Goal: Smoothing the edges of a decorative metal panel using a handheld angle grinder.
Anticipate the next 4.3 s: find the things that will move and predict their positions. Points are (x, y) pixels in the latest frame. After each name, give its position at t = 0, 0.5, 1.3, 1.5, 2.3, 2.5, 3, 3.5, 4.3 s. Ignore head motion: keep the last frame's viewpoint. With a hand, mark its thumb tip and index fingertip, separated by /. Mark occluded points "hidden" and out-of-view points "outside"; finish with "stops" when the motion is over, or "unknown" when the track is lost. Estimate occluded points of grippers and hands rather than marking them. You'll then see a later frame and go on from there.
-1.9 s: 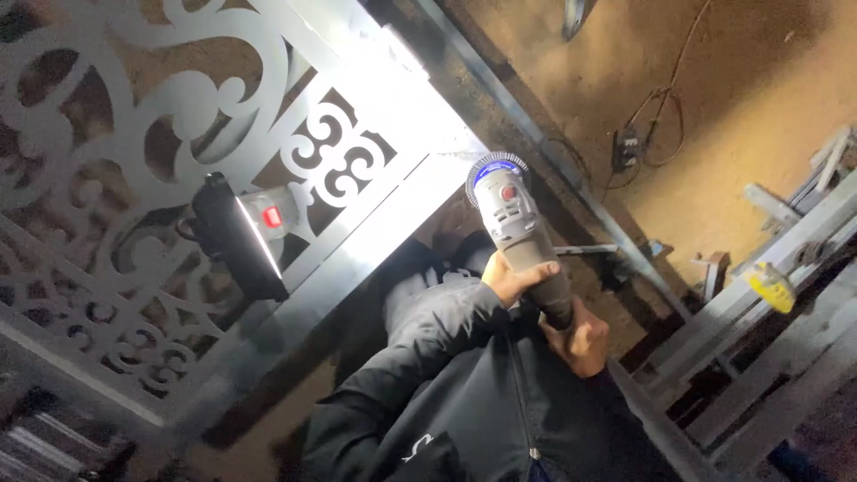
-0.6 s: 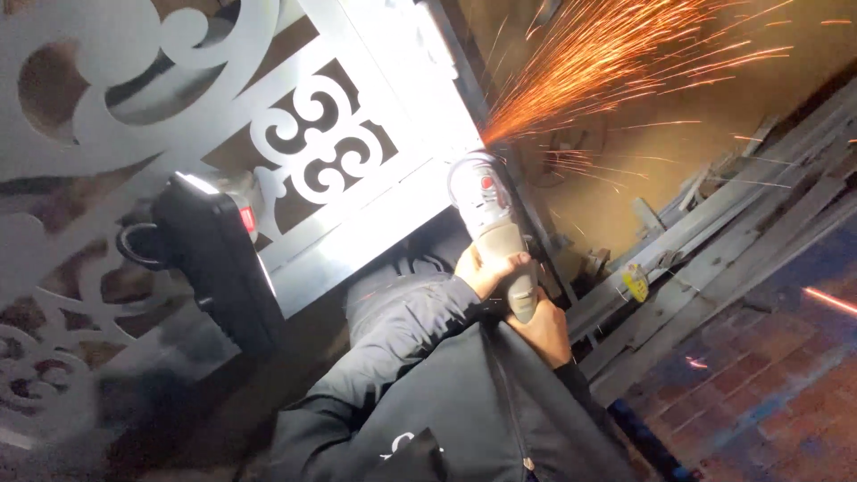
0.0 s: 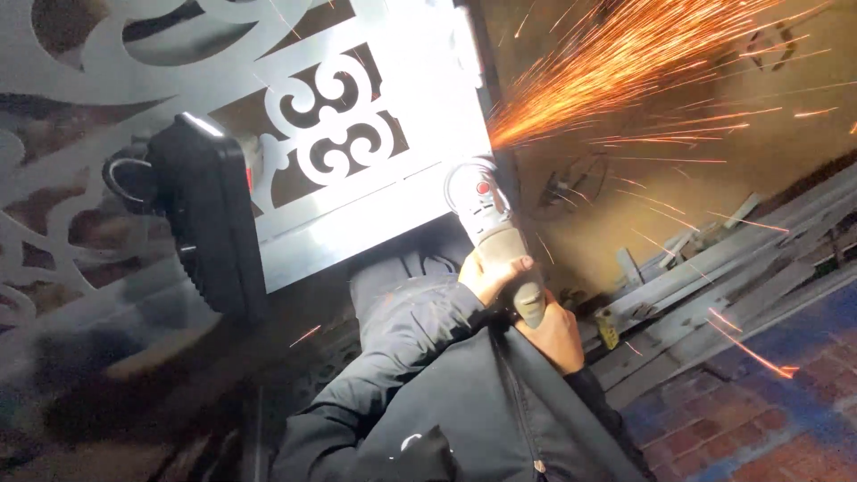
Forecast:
grey angle grinder: (495, 236) (494, 232) (508, 238) (510, 241) (515, 238) (516, 240) (517, 224) (517, 218) (506, 217)
left hand: (542, 260)/(522, 250) (540, 253)/(522, 244) (534, 263)/(511, 246) (538, 264)/(515, 248) (542, 268)/(519, 245) (544, 268)/(522, 249) (541, 251)/(514, 236) (543, 242)/(518, 229) (534, 238)/(508, 226)
right hand: (519, 322)/(535, 296) (520, 318)/(540, 299) (529, 326)/(551, 304) (532, 327)/(552, 306) (532, 327)/(552, 299) (528, 326)/(549, 297) (530, 310)/(550, 307) (542, 303)/(560, 304) (531, 308)/(550, 289)

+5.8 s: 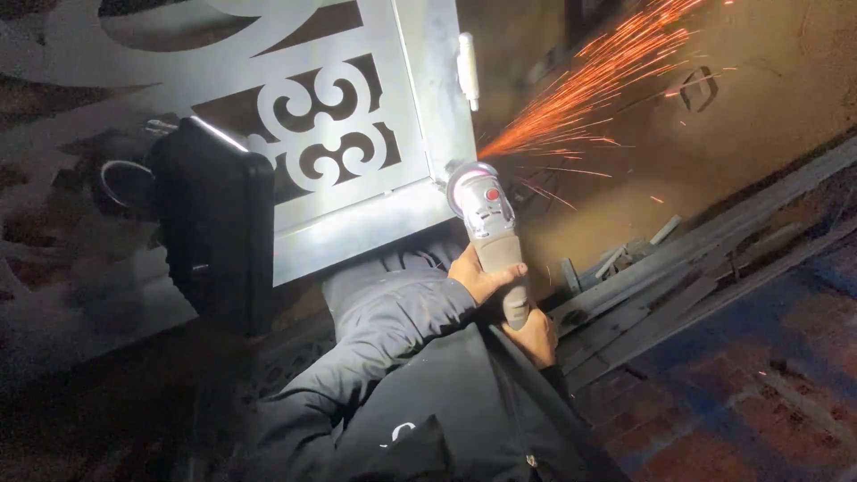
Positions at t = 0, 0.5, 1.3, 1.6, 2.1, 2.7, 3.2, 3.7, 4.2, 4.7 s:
grey angle grinder: (494, 238) (490, 229) (508, 243) (513, 240) (508, 232) (510, 229) (501, 235) (512, 264) (511, 260) (527, 261)
left hand: (523, 268)/(494, 251) (524, 260)/(491, 242) (540, 274)/(510, 258) (545, 274)/(518, 258) (544, 268)/(519, 250) (544, 265)/(520, 248) (541, 271)/(511, 250) (544, 297)/(520, 277) (547, 294)/(525, 278) (564, 293)/(542, 280)
right hand: (503, 310)/(519, 304) (497, 314)/(511, 304) (512, 327)/(524, 322) (517, 321)/(527, 313) (521, 312)/(530, 308) (524, 310)/(532, 311) (518, 314)/(527, 308) (518, 339)/(536, 338) (521, 340)/(539, 318) (543, 344)/(553, 347)

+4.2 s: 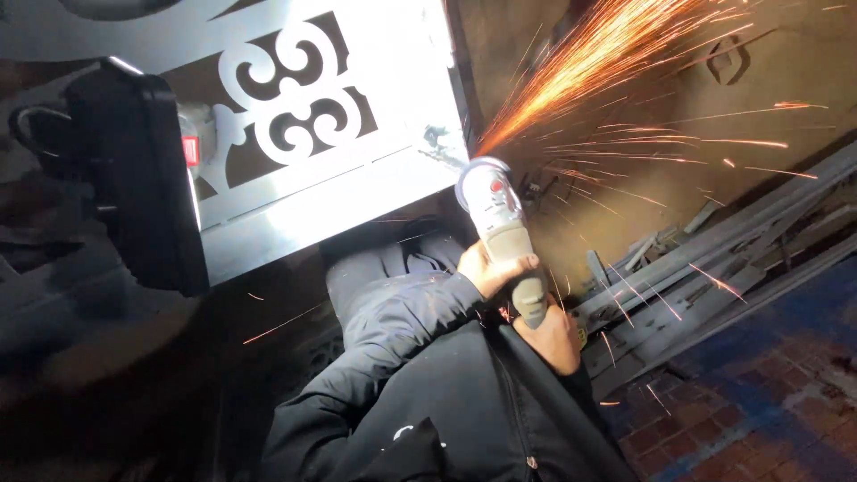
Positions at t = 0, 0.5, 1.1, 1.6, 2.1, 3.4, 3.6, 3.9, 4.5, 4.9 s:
grey angle grinder: (503, 233) (518, 230) (499, 223) (494, 223) (489, 216) (476, 207) (479, 206) (479, 208) (482, 210) (475, 206)
left hand: (538, 261)/(517, 248) (555, 257)/(534, 248) (534, 241)/(517, 239) (509, 239)/(503, 232) (506, 233)/(496, 232) (486, 219)/(483, 218) (489, 222)/(485, 219) (489, 220)/(485, 219) (489, 222)/(486, 214) (480, 217)/(480, 206)
right hand: (521, 320)/(542, 297) (543, 321)/(554, 326) (534, 310)/(552, 303) (525, 315)/(544, 318) (527, 306)/(544, 299) (521, 300)/(541, 293) (521, 297)/(542, 293) (522, 296)/(545, 291) (519, 301)/(544, 296) (520, 293)/(543, 291)

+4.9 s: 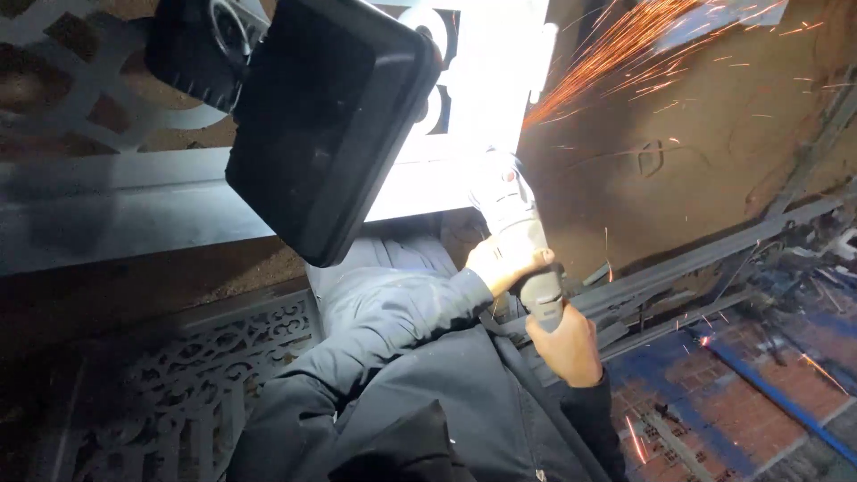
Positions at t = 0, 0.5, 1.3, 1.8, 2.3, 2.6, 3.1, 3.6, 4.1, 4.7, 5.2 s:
grey angle grinder: (518, 230) (525, 234) (524, 240) (526, 240) (532, 242) (526, 240) (528, 238) (534, 242) (526, 237) (551, 256) (548, 253)
left hand: (557, 248)/(528, 233) (564, 257)/(528, 245) (567, 265)/(534, 255) (568, 265)/(537, 256) (561, 265)/(543, 251) (557, 264)/(542, 251) (568, 260)/(538, 254) (567, 264)/(538, 253) (569, 267)/(534, 247) (583, 283)/(566, 266) (577, 278)/(563, 264)
right hand: (531, 316)/(548, 317) (533, 319)/(549, 319) (535, 326)/(551, 329) (538, 324)/(553, 329) (542, 330)/(555, 332) (541, 327)/(555, 331) (541, 326)/(559, 327) (542, 329)/(562, 331) (538, 320)/(552, 318) (570, 327)/(577, 327) (571, 328)/(585, 331)

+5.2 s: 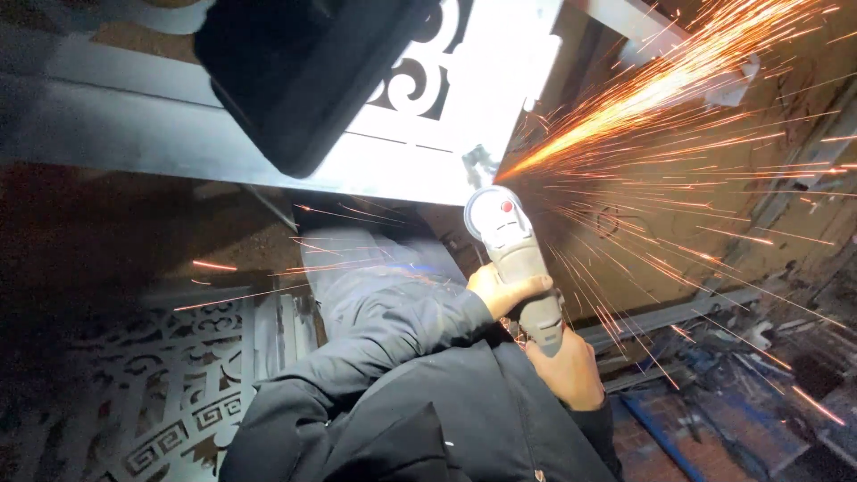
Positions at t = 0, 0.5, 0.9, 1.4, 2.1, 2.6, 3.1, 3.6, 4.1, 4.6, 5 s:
grey angle grinder: (518, 260) (519, 255) (512, 243) (515, 237) (506, 230) (519, 216) (477, 201) (494, 180) (468, 270) (455, 258) (453, 255)
left hand: (548, 281)/(533, 271) (546, 269)/(525, 267) (545, 269)/(519, 257) (556, 281)/(522, 251) (558, 269)/(519, 239) (556, 254)/(517, 227) (492, 223)/(460, 201) (483, 219)/(507, 203) (506, 310)/(480, 287) (487, 296)/(459, 274) (485, 291)/(457, 271)
right hand: (529, 345)/(542, 351) (530, 342)/(543, 341) (520, 334)/(534, 336) (520, 307)/(531, 300) (518, 290)/(523, 285) (516, 280)/(519, 278) (510, 286)/(507, 281) (482, 260)/(488, 254) (423, 336)/(438, 332) (400, 328)/(412, 329) (397, 328)/(406, 331)

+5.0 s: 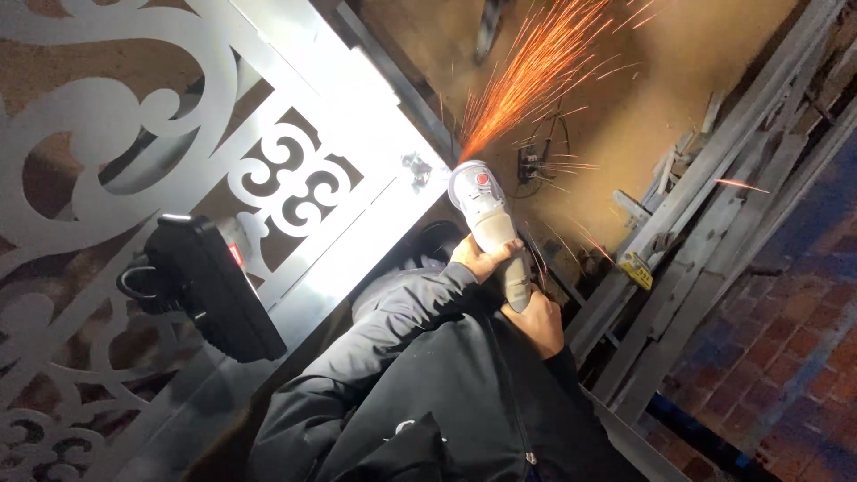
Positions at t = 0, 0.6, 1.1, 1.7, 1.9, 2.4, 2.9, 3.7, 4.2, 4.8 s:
grey angle grinder: (493, 228) (496, 230) (481, 229) (478, 246) (471, 252) (469, 253) (470, 252) (472, 243) (477, 239) (497, 177)
left hand: (526, 241)/(504, 237) (525, 241)/(504, 239) (514, 246)/(489, 244) (509, 257)/(474, 253) (504, 259)/(471, 248) (499, 260)/(468, 244) (508, 258)/(470, 244) (504, 256)/(475, 244) (512, 243)/(485, 236) (540, 170)/(508, 190)
right hand: (508, 306)/(521, 299) (508, 309)/(522, 299) (502, 312)/(514, 302) (481, 320)/(496, 322) (478, 326)/(492, 324) (483, 324)/(493, 314) (482, 332)/(490, 318) (481, 316)/(496, 313) (490, 316)/(506, 317) (526, 231)/(529, 237)

